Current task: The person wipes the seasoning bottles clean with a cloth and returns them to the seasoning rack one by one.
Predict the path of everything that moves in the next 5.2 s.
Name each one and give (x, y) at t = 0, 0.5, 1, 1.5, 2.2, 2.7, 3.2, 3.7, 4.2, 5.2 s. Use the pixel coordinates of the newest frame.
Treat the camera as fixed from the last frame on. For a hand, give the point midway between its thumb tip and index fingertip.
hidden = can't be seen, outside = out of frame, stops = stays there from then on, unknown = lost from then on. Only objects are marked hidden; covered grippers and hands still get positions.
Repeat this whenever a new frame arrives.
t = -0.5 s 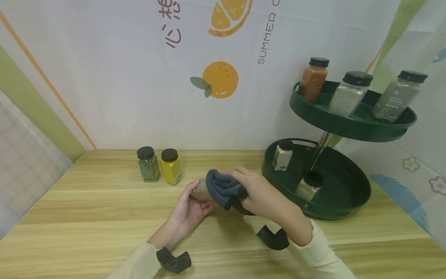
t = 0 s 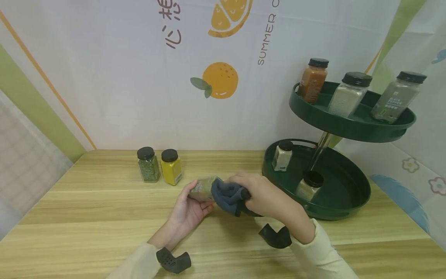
dark blue-grey cloth with green trim: (228, 196) (236, 195) (228, 195) (238, 198) (228, 196) (240, 197) (224, 189) (227, 194) (232, 187) (233, 191)
left hand: (198, 184) (200, 184) (200, 185) (199, 184) (201, 185) (199, 184) (199, 185) (194, 181) (189, 179) (197, 182)
right hand: (234, 190) (242, 191) (232, 192) (245, 195) (232, 193) (247, 194) (226, 188) (227, 193) (236, 188) (238, 175)

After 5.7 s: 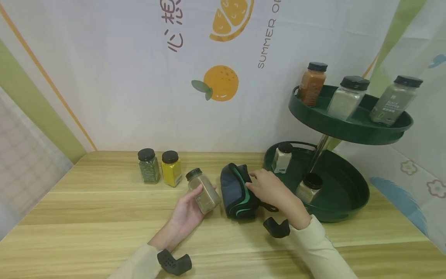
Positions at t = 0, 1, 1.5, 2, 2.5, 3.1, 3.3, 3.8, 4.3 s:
black-lidded jar of tan spice: (203, 191) (249, 162) (250, 164) (255, 164) (279, 163) (288, 174) (288, 174) (296, 181) (296, 181)
left hand: (199, 184) (242, 156) (247, 157) (251, 159) (273, 162) (283, 176) (280, 173) (280, 175) (212, 149)
right hand: (245, 180) (282, 193) (271, 192) unknown

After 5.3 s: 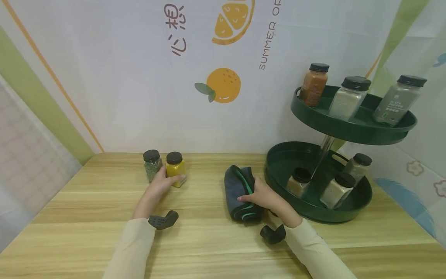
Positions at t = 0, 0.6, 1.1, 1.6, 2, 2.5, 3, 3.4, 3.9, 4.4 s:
dark blue-grey cloth with green trim: (240, 192) (241, 184) (233, 170) (215, 193) (220, 194) (231, 191) (240, 181) (222, 196) (230, 191) (242, 191)
black-lidded jar of yellow spice: (176, 169) (185, 176) (219, 201) (221, 216) (224, 213) (223, 210) (222, 206) (220, 217) (222, 210) (223, 206)
left hand: (175, 170) (186, 178) (221, 200) (230, 206) (227, 208) (226, 213) (227, 213) (226, 209) (226, 213) (227, 213)
right hand: (241, 188) (244, 184) (231, 174) (218, 195) (224, 194) (238, 188) (246, 179) (230, 189) (238, 187) (247, 187)

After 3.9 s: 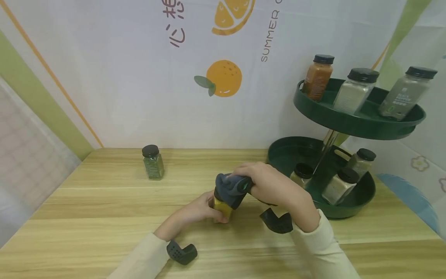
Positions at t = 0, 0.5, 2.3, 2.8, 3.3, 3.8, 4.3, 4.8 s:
dark blue-grey cloth with green trim: (231, 189) (243, 189) (218, 195) (231, 190) (239, 184) (227, 194) (246, 189) (225, 197)
black-lidded jar of yellow spice: (222, 208) (223, 204) hidden (221, 208) (222, 204) (220, 211) (223, 204) (219, 219)
right hand: (239, 183) (249, 184) (226, 188) (238, 187) (244, 181) (234, 188) (253, 182) (232, 190)

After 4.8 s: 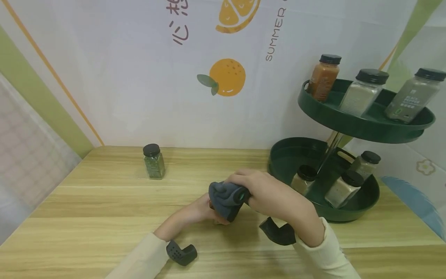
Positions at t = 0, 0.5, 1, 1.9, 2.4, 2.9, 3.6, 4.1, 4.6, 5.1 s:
dark blue-grey cloth with green trim: (227, 199) (243, 190) (232, 190) (245, 191) (228, 190) (233, 192) (228, 192) (238, 191) (246, 186) (232, 195)
black-lidded jar of yellow spice: (220, 220) (224, 205) (223, 209) (224, 205) (222, 211) (223, 209) (221, 213) (223, 207) (224, 204) (222, 212)
right hand: (235, 191) (250, 186) (239, 184) (254, 188) (236, 184) (244, 190) (238, 187) (246, 190) (254, 184) (241, 192)

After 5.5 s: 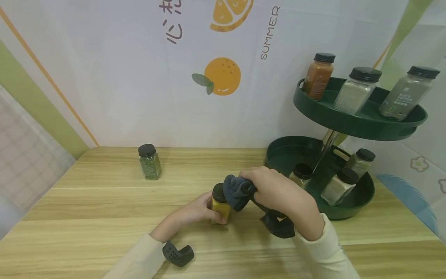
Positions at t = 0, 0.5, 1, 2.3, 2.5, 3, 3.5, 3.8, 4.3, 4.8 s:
dark blue-grey cloth with green trim: (238, 191) (240, 183) (219, 198) (224, 198) (228, 194) (246, 189) (221, 198) (228, 191) (236, 184) (222, 177)
black-lidded jar of yellow spice: (220, 205) (221, 204) (218, 220) (217, 219) (219, 209) (221, 204) (217, 221) (217, 206) (209, 186) (200, 177)
left hand: (226, 210) (226, 211) (227, 204) (228, 205) (226, 207) (226, 210) (227, 206) (223, 198) (211, 186) (201, 179)
right hand: (250, 193) (248, 183) (223, 192) (230, 193) (234, 189) (250, 182) (229, 191) (235, 187) (244, 182) (229, 177)

